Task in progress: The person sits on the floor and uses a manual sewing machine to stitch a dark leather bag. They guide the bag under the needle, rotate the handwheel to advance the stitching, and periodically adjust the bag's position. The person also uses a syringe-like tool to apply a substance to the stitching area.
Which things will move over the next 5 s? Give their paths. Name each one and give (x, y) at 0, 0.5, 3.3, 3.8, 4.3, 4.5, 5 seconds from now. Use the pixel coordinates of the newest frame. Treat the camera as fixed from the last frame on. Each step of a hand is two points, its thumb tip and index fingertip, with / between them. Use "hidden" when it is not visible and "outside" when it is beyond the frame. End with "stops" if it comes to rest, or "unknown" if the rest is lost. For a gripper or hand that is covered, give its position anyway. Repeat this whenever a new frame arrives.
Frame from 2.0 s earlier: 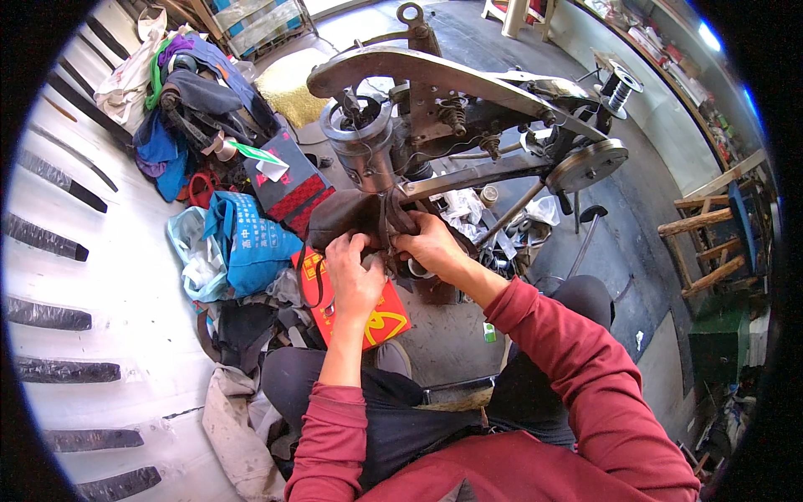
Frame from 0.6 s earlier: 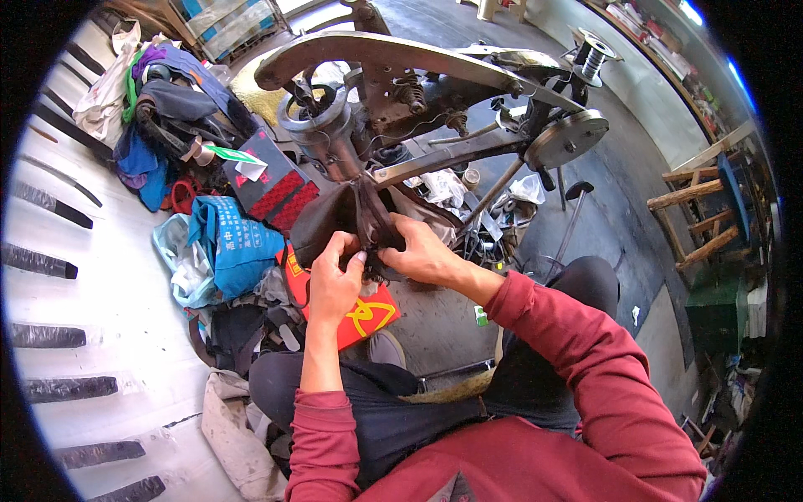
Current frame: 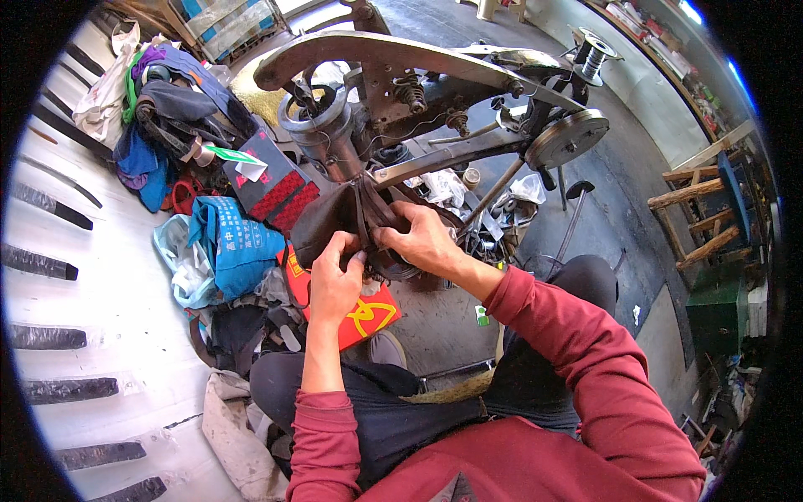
right hand: (385, 232)/(389, 222) (385, 242)/(391, 211) outside outside outside outside outside

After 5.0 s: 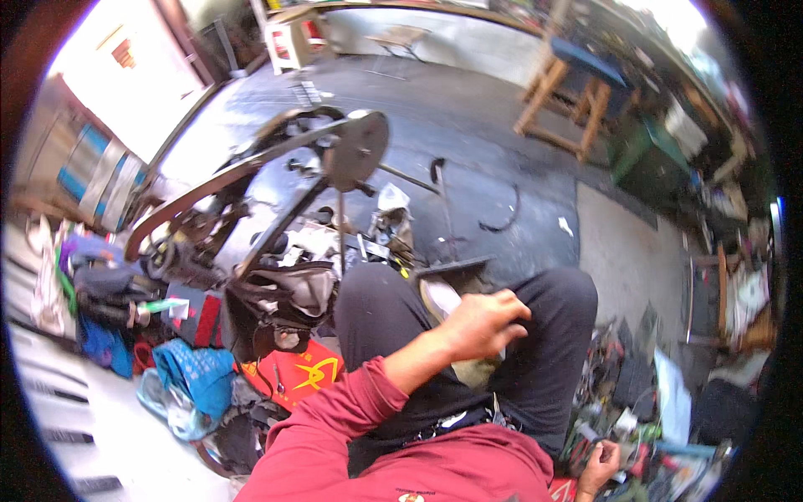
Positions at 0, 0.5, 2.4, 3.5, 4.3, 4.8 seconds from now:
clear syringe with yellow tip: (604, 453) (520, 317) (151, 238) (164, 271) (149, 256) (146, 257)
left hand: (521, 335)/(524, 317) (525, 333)/(526, 293) (393, 333)/(393, 324) stops
right hand: (601, 446)/(602, 448) (547, 317)/(552, 298) (127, 188)/(171, 222) (171, 323)/(184, 284) (135, 247)/(177, 253) (128, 233)/(172, 249)

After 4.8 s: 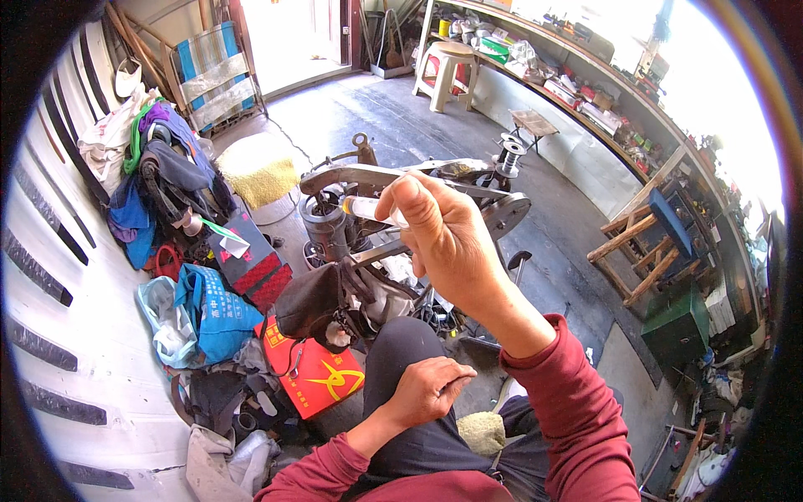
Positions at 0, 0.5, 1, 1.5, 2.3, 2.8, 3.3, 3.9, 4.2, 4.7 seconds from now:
clear syringe with yellow tip: (371, 210) (370, 207) (405, 208) (598, 215) (543, 175) (514, 177) (504, 180) (505, 180) (509, 178) (518, 172)
left hand: (468, 380)/(472, 373) (468, 381)/(472, 373) (466, 380)/(471, 372) (432, 369)/(439, 355) (480, 399)/(475, 395) (501, 427)/(495, 427) unknown
right hand: (405, 183)/(382, 217) (390, 178)/(382, 216) (475, 165)/(419, 212) (649, 215)/(610, 215) (568, 157)/(550, 183) (531, 151)/(522, 182) (520, 155)/(514, 185) (519, 156)/(513, 186) (525, 152)/(519, 184) (531, 142)/(528, 175)

